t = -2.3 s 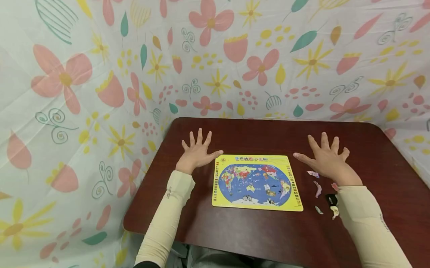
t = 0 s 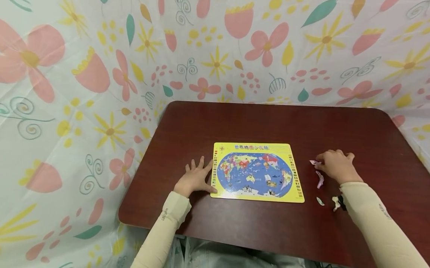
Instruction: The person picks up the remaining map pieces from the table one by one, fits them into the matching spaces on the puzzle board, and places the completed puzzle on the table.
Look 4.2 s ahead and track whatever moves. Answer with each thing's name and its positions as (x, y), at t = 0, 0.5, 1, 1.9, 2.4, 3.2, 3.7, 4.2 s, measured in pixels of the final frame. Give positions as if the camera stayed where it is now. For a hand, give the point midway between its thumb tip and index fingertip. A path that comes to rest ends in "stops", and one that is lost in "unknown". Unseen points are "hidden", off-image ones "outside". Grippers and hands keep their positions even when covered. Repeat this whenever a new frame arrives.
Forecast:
small lilac map piece: (315, 162) (314, 164) (317, 161) (286, 155) (271, 158) (269, 158) (271, 160) hidden
right hand: (322, 163) (321, 164) (323, 164) (291, 158) (279, 163) (278, 165) (281, 164) (310, 164)

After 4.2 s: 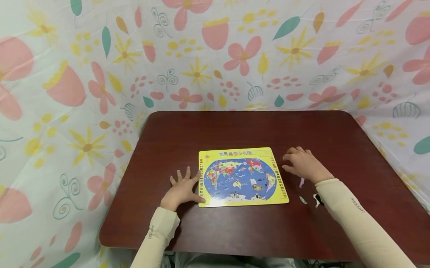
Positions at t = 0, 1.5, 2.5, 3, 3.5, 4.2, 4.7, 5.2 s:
bright pink map piece: hidden (317, 174) (319, 163) (300, 148) (272, 146) (251, 161) stops
right hand: (289, 164) (326, 177) (327, 166) (309, 152) (282, 150) (259, 164) stops

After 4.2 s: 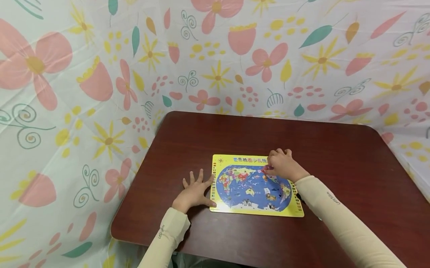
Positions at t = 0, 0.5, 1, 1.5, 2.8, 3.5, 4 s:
right hand: (275, 172) (273, 174) (272, 173) (273, 172) (272, 166) (314, 177) (325, 193)

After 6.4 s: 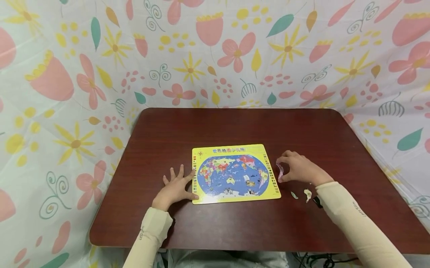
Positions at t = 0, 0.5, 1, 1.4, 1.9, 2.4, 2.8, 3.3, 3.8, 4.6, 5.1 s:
long curved purple map piece: (281, 171) (262, 178) stops
small green map piece: (294, 196) (294, 196) (294, 196) (294, 196) (294, 196) (294, 196) (294, 196) (292, 194) (292, 194) (277, 168) (257, 164)
right hand: (284, 173) (267, 178) (265, 182) (266, 182) (268, 182) (288, 184) (300, 196) (301, 197) (301, 197) (287, 170) (266, 166)

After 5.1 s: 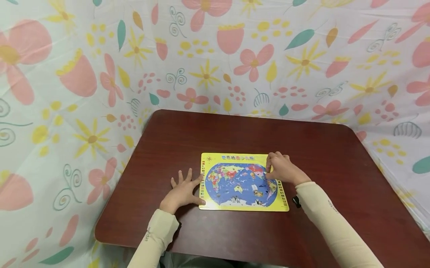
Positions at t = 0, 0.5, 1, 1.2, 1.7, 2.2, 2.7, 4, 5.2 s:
tiny pale pink map piece: hidden hidden hidden hidden hidden (323, 198) (321, 197) (272, 179) (272, 181)
right hand: (275, 176) (268, 177) (268, 177) (268, 177) (289, 175) (323, 192) (329, 199) (278, 182) (276, 184)

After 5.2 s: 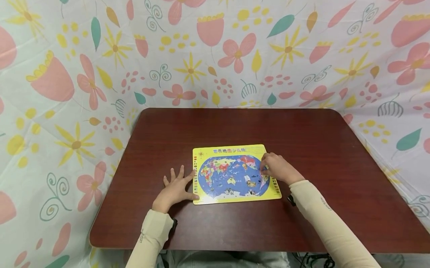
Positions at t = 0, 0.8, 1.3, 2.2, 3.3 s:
pale yellow map piece: (308, 195) (308, 195) (308, 195) (295, 170) (265, 177)
right hand: (267, 174) (307, 187) (313, 198) (301, 174) (272, 180)

